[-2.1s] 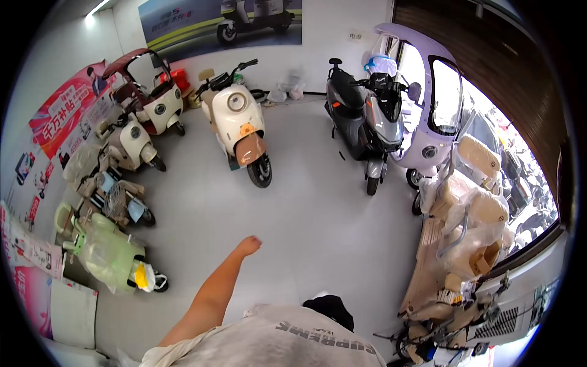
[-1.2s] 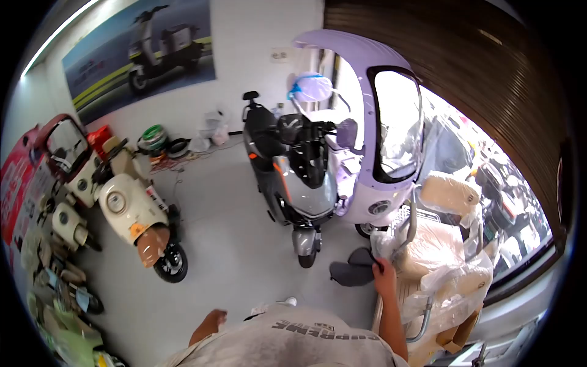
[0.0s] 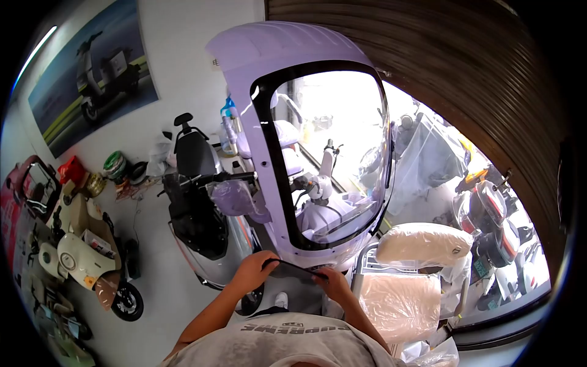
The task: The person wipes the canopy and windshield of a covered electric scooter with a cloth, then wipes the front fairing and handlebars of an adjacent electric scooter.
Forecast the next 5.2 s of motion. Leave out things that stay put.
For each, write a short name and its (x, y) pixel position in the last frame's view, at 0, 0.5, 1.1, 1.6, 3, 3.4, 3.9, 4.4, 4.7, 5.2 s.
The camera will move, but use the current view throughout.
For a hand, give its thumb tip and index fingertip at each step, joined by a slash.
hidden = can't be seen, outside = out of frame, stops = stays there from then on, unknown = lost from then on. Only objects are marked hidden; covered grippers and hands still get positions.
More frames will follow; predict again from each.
dark gray cleaning cloth: (293, 272) (268, 132) (269, 90) (267, 74) (261, 58) (258, 57) (260, 52) (258, 50) (255, 54) (263, 50)
left hand: (278, 264)/(277, 261) (233, 80)/(231, 68) (273, 81)/(264, 60) (267, 63)/(253, 47) (250, 50)/(246, 40) (247, 46)/(251, 40) (247, 38)/(245, 33) (242, 43)/(245, 37) (244, 51)/(244, 43) (262, 42)/(248, 36)
right hand: (313, 277)/(318, 274) (305, 88)/(311, 88) (275, 104)/(286, 82) (270, 79)/(279, 54) (260, 56)/(266, 38) unknown

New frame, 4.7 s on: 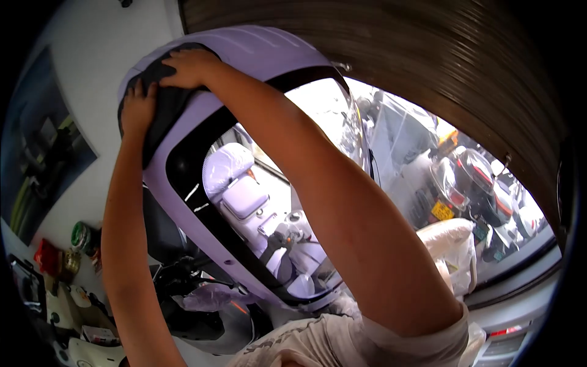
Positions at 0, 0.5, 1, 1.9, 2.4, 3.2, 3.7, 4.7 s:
dark gray cleaning cloth: (165, 94) (173, 86) (181, 76) (195, 64) (212, 56) (232, 50) (237, 47) (320, 85)
left hand: (151, 93)/(150, 81) (169, 75)/(150, 71) (181, 62)/(157, 59) (214, 44)/(184, 45) (226, 36)/(207, 34) (253, 30)/(233, 28) (261, 36)/(249, 35) (350, 105)/(344, 78)
right hand: (159, 85)/(164, 58) (178, 70)/(182, 51) (190, 57)/(191, 43) (204, 40)/(208, 32) (219, 33)/(220, 37) (245, 29)/(244, 30) (250, 28)/(246, 24) (348, 94)/(345, 86)

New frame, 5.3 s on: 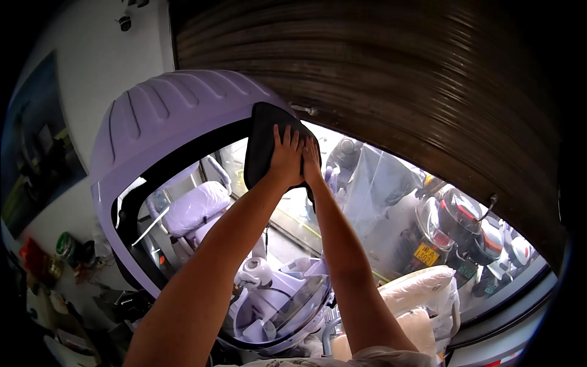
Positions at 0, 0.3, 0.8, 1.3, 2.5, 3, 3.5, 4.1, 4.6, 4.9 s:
dark gray cleaning cloth: (280, 147) (280, 159) (256, 150) (201, 156) (132, 239) (145, 254) (158, 256) (179, 232) (205, 214) (228, 197)
left hand: (303, 175)/(301, 140) (300, 183)/(300, 153) (262, 162)/(258, 132) (203, 172)/(192, 139) (141, 253)/(117, 234) (158, 272)/(134, 254) (167, 278)/(145, 259) (189, 254)/(162, 232) (213, 234)/(186, 209) (234, 220)/(213, 192)
right hand: (300, 151)/(300, 139) (301, 165)/(302, 154) (278, 152)/(291, 139) (225, 147)/(240, 127) (131, 232)/(119, 205) (145, 257)/(134, 230) (157, 265)/(141, 239) (184, 238)/(171, 207) (208, 217)/(203, 184) (234, 201)/(236, 168)

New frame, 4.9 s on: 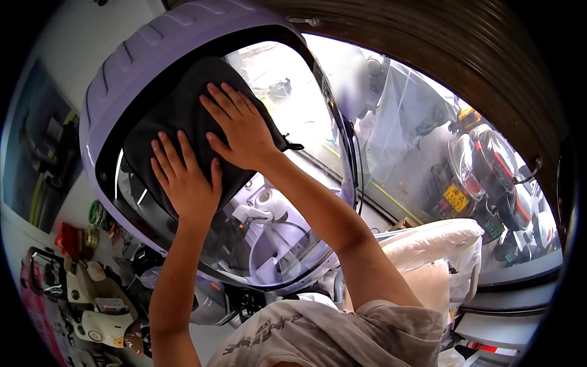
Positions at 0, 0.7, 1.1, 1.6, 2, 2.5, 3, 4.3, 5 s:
dark gray cleaning cloth: (200, 133) (250, 104) (272, 95) (300, 115) (315, 155) (260, 171) (211, 200) (218, 248) (237, 241)
right hand: (210, 135)/(205, 98) (258, 104)/(265, 70) (283, 96)/(291, 67) (320, 112)/(332, 93) (332, 153)/(343, 137) (289, 166)/(306, 146) (235, 190)/(249, 165) (223, 258)/(224, 238) (243, 251)/(245, 227)

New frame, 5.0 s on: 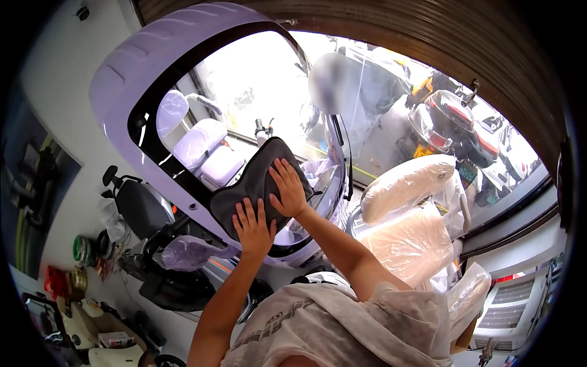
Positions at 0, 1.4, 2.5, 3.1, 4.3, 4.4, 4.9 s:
dark gray cleaning cloth: (262, 189) (295, 148) (328, 154) (327, 175) (271, 229) (275, 231) (287, 235)
left hand: (273, 221)/(259, 200) (206, 158)/(184, 146) (207, 160)/(182, 147) (209, 159)/(183, 145) (221, 166)/(203, 144) stops
right hand: (270, 195)/(271, 168) (294, 132)/(309, 115) (332, 134)/(336, 128) (334, 155)/(340, 153) (276, 222)/(298, 213) (275, 227)/(296, 215) (279, 235)/(299, 220)

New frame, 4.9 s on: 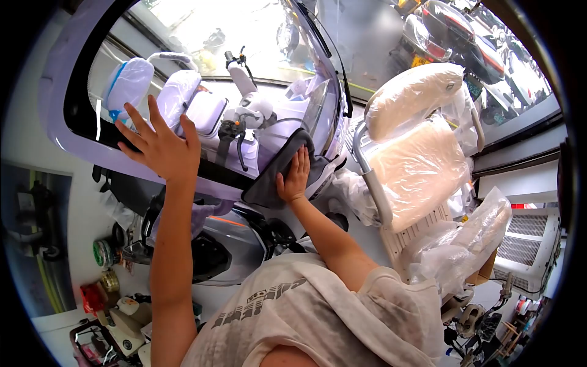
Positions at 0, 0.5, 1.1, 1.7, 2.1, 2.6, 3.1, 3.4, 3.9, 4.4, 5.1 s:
dark gray cleaning cloth: (286, 171) (295, 161) (313, 139) (321, 119) (326, 109) (328, 104) (302, 43) (302, 36) (304, 33) (290, 43) (274, 78)
black windshield wiper: (321, 41) (321, 41) (321, 41) (321, 41) (321, 41) (321, 41) (303, 25) (293, 17) (297, 11) (282, 18) (267, 40)
right hand: (277, 172)/(297, 150) (297, 152)/(318, 138) (313, 127)/(331, 116) (322, 105)/(337, 98) (327, 91)/(338, 86) (329, 85)/(337, 81) (299, 23)/(306, 16) (300, 13)/(308, 12) (305, 14)/(311, 11) (294, 25)/(301, 20) (265, 75)/(268, 53)

